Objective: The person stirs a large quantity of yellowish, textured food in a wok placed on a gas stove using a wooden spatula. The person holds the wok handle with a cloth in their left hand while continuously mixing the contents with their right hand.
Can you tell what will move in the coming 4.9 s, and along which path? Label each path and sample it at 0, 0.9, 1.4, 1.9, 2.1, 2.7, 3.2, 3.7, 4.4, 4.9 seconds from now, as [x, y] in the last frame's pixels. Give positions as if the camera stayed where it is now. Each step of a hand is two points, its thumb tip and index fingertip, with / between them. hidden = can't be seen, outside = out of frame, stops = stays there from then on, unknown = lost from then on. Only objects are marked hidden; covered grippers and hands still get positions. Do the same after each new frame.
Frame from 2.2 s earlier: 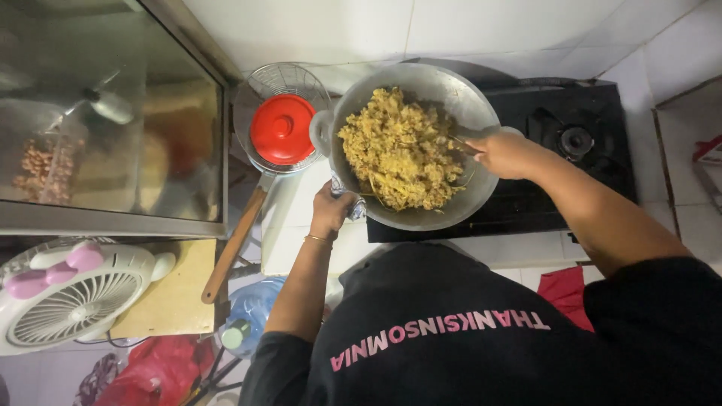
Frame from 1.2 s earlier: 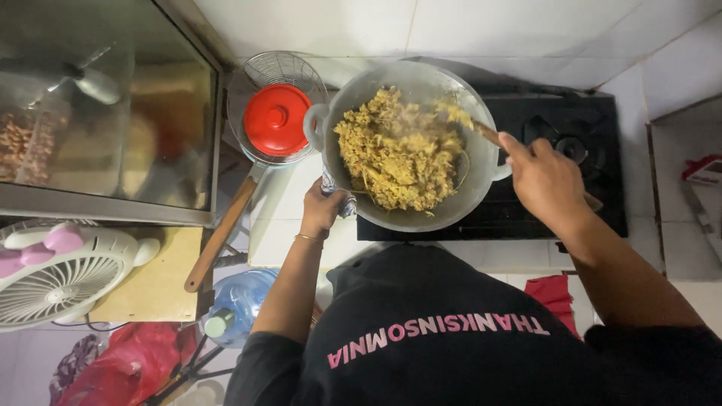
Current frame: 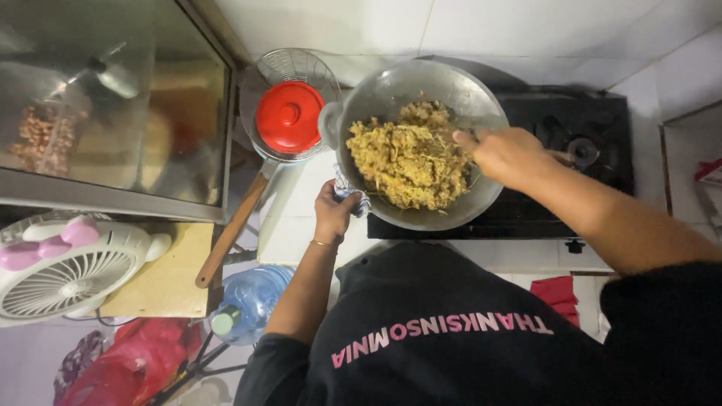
wooden-handled spatula: [474, 138] [474, 85] [452, 94] [464, 121] [482, 138] [505, 120] [443, 78] [425, 123] [500, 105] [471, 147]
right hand: [482, 155]/[462, 137] [491, 103]/[474, 76] [475, 98]/[474, 120] [479, 134]/[471, 128] [502, 153]/[485, 141] [533, 143]/[514, 116] [458, 79]/[442, 79] [454, 130]/[431, 135] [529, 126]/[505, 109] [483, 173]/[470, 148]

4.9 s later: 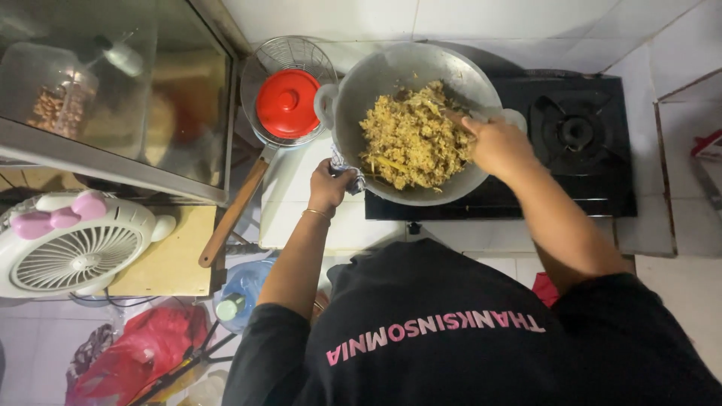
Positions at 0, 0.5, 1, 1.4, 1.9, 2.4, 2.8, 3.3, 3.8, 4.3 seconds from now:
wooden-handled spatula: [460, 121] [496, 164] [455, 152] [459, 136] [492, 165] [454, 149] [481, 143] [488, 168] [486, 153] [477, 158]
left hand: [355, 172]/[341, 162] [357, 168]/[351, 168] [358, 170]/[350, 167] [359, 171]/[350, 166] [361, 172]/[351, 168] [359, 171]/[352, 167] [362, 171]/[352, 167] stops
right hand: [473, 145]/[459, 123] [520, 185]/[493, 155] [466, 168]/[453, 149] [468, 156]/[459, 134] [508, 185]/[497, 172] [463, 164]/[455, 144] [485, 167]/[476, 143] [503, 188]/[487, 171] [494, 176]/[484, 151] [475, 154]/[465, 143]

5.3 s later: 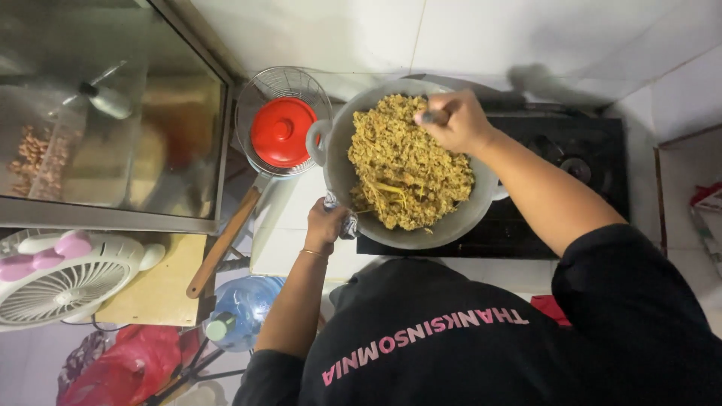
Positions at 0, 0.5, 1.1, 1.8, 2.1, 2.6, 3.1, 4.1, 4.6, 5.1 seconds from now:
wooden-handled spatula: [431, 116] [452, 117] [452, 135] [412, 208] [422, 204] [455, 126] [459, 124] [465, 169] [414, 222] [434, 121]
right hand: [416, 112]/[447, 126] [434, 108]/[458, 131] [428, 118]/[440, 150] [381, 204]/[405, 212] [393, 203]/[417, 210] [444, 108]/[461, 127] [445, 110]/[452, 133] [443, 160]/[453, 179] [390, 245]/[407, 241] [433, 113]/[449, 136]

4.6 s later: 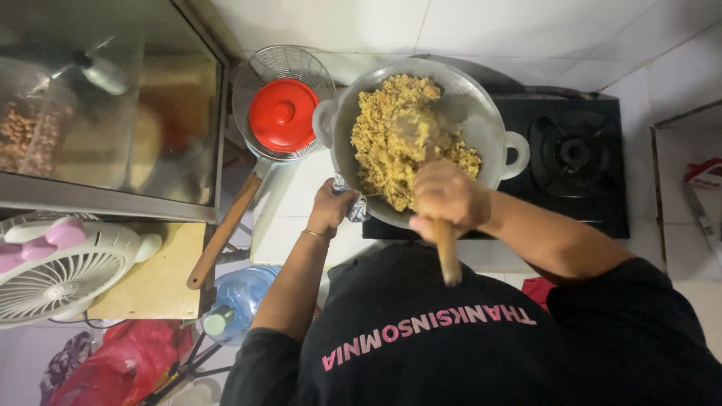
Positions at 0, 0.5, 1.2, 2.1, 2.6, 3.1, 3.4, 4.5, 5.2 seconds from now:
wooden-handled spatula: [435, 197] [449, 96] [480, 114] [463, 154] [416, 192] [474, 113] [471, 117] [492, 115] [434, 180]
right hand: [412, 221]/[427, 218] [448, 88]/[464, 111] [471, 94]/[478, 119] [433, 136]/[445, 155] [392, 219]/[410, 224] [459, 93]/[474, 114] [458, 94]/[474, 119] [504, 92]/[497, 117] [409, 180]/[425, 188]

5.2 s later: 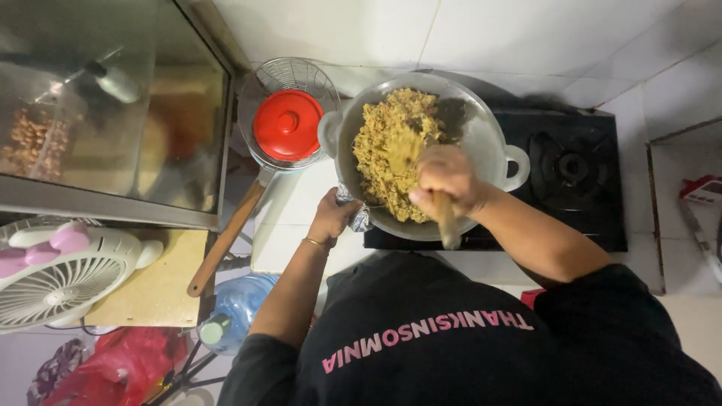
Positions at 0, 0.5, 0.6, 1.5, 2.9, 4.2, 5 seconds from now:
wooden-handled spatula: [438, 192] [486, 115] [486, 116] [492, 135] [538, 133] [475, 133] [512, 127]
right hand: [413, 191]/[429, 199] [477, 101]/[484, 127] [471, 100]/[494, 127] [485, 116]/[484, 139] [591, 99]/[568, 117] [462, 117]/[459, 138] [542, 101]/[517, 121]

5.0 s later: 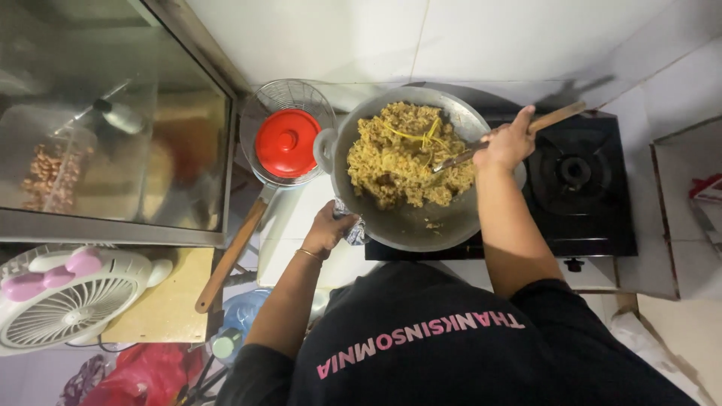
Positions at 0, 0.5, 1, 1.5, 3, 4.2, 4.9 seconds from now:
wooden-handled spatula: [502, 135] [527, 145] [517, 160] [428, 177] [526, 149] [469, 160] [459, 141]
blue and white patterned cloth: [352, 226] [352, 225] [352, 227] [353, 226] [351, 226] [343, 209] [340, 210]
left hand: [366, 215]/[354, 208] [363, 215]/[352, 208] [362, 215]/[352, 208] [363, 217]/[351, 211] [361, 216]/[348, 211] [352, 208]/[338, 202] [350, 209]/[335, 199]
right hand: [531, 109]/[508, 129] [577, 111]/[558, 129] [554, 120]/[540, 142] [433, 158]/[434, 174] [575, 128]/[555, 139] [446, 154]/[468, 179] [432, 130]/[456, 160]

